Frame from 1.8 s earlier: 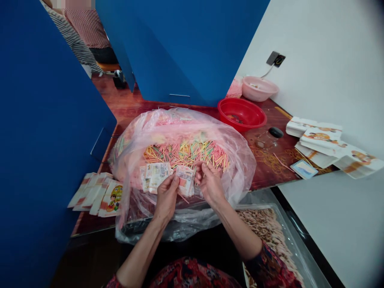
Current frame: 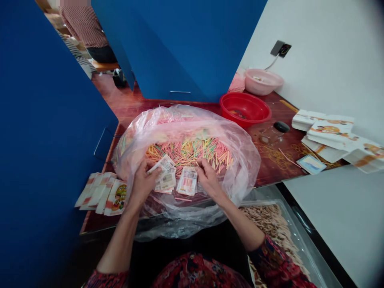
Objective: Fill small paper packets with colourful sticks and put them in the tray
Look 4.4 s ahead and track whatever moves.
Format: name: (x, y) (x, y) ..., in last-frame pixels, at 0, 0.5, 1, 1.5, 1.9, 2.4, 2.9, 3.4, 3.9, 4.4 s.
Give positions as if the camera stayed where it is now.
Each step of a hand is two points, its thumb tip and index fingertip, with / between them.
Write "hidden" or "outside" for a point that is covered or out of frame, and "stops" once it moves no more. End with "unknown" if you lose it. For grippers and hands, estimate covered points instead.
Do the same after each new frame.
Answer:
small printed packet: (161, 166) (159, 171) (165, 172) (169, 183) (183, 184) (183, 181) (181, 182) (181, 181) (191, 181) (193, 182)
small bunch of colourful sticks: hidden hidden hidden hidden hidden hidden hidden (219, 160) (212, 166) (204, 161)
left hand: (161, 167)/(156, 168) (160, 176)/(158, 174) (161, 177)/(160, 176) (168, 177)/(168, 180) (181, 179)/(178, 184) (180, 178)/(178, 181) (178, 180)/(175, 181) (177, 178)/(176, 181) (183, 179)/(183, 179) (188, 182)/(187, 181)
right hand: (196, 167)/(195, 169) (164, 170)/(165, 167) (168, 171)/(176, 175) (173, 171)/(185, 175) (196, 166)/(196, 170) (224, 157)/(220, 158) (222, 157)/(219, 157) (217, 155)/(215, 154) (211, 162)/(210, 160) (203, 154)/(205, 154)

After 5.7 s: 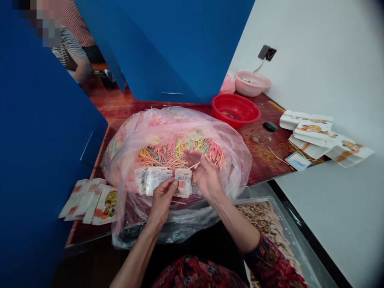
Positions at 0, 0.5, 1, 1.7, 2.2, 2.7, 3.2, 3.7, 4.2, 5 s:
small printed packet: hidden hidden (161, 179) (154, 177) (172, 186) (174, 188) (171, 187) (166, 186) stops
left hand: (178, 181)/(177, 179) (173, 178)/(174, 177) (162, 181)/(161, 178) (157, 179)/(152, 179) (174, 186)/(172, 185) (172, 182)/(173, 186) (168, 182)/(169, 185) (165, 182)/(165, 185) stops
right hand: (200, 155)/(194, 156) (183, 171)/(191, 180) (185, 171)/(191, 181) (181, 172)/(181, 168) (173, 176)/(180, 181) (200, 170)/(199, 171) (211, 169)/(208, 168) (212, 161)/(209, 161) unknown

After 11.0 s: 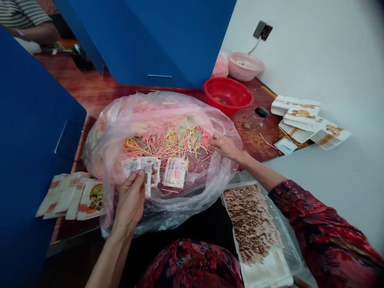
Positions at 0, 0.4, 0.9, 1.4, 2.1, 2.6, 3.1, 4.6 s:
small printed packet: (146, 178) (156, 180) (163, 180) (167, 180) (170, 178) (175, 179) (174, 180) (168, 175)
small bunch of colourful sticks: hidden hidden (206, 148) (195, 155) (193, 155) (184, 158) (179, 163) hidden
left hand: (149, 171)/(148, 171) (157, 174)/(156, 178) (163, 174)/(164, 178) (164, 174)/(165, 176) (167, 175)/(167, 172) (173, 177)/(172, 173) (172, 176)/(173, 172) (169, 173)/(167, 172)
right hand: (209, 146)/(211, 149) (205, 133)/(209, 142) (204, 135)/(206, 138) (194, 154)/(192, 153) (194, 154)/(192, 155) (184, 146)/(185, 147) (180, 154)/(181, 154) (167, 164)/(165, 167)

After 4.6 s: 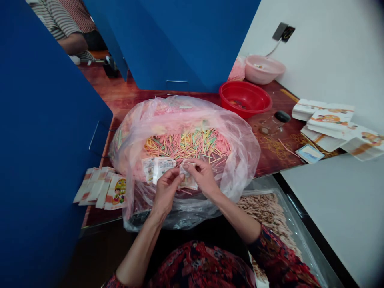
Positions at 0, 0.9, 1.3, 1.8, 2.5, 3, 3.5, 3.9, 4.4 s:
small printed packet: (188, 175) (188, 175) (200, 175) stops
small printed packet: (162, 169) (161, 168) (162, 162) (159, 161) (162, 167) (165, 169) (164, 172) (165, 172) (187, 175)
small bunch of colourful sticks: hidden hidden hidden hidden hidden hidden hidden (222, 145) (214, 154)
left hand: (186, 174)/(184, 172) (157, 166)/(155, 167) (159, 166)/(160, 165) (156, 164)/(158, 163) (157, 163)/(159, 167) (162, 165)/(163, 167) (163, 168)/(164, 170) (163, 169)/(164, 169) (182, 172)/(183, 172)
right hand: (185, 165)/(183, 167) (192, 161)/(189, 159) (167, 161)/(166, 157) (162, 159)/(163, 159) (175, 154)/(175, 160) (223, 148)/(219, 148) (222, 148)/(218, 149) (221, 146)/(221, 150) (211, 153)/(214, 156)

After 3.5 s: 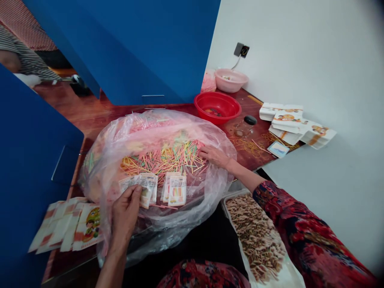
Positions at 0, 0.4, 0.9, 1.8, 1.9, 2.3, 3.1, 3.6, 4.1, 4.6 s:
small printed packet: (144, 191) (144, 192) (168, 190) (170, 186) (166, 186) (168, 184) (176, 191) stops
small printed packet: hidden hidden hidden hidden hidden (140, 189) (140, 189) (134, 188) (145, 185) (162, 186)
small bunch of colourful sticks: hidden (201, 153) (193, 164) (169, 180) hidden hidden hidden hidden hidden hidden
left hand: (142, 188)/(144, 189) (142, 189)/(144, 188) (162, 188)/(164, 188) (166, 188)/(166, 184) (164, 187)/(165, 182) (161, 187)/(164, 184) (140, 188)/(138, 185) (139, 187)/(137, 186) (152, 190)/(154, 190) (163, 183)/(163, 186)
right hand: (203, 155)/(199, 157) (200, 155)/(201, 158) (190, 163)/(193, 166) (167, 181)/(162, 177) (165, 186)/(159, 172) (170, 177)/(175, 181) (183, 178)/(182, 170) (177, 179)/(173, 174) (156, 172)/(160, 180) (163, 177)/(172, 183)

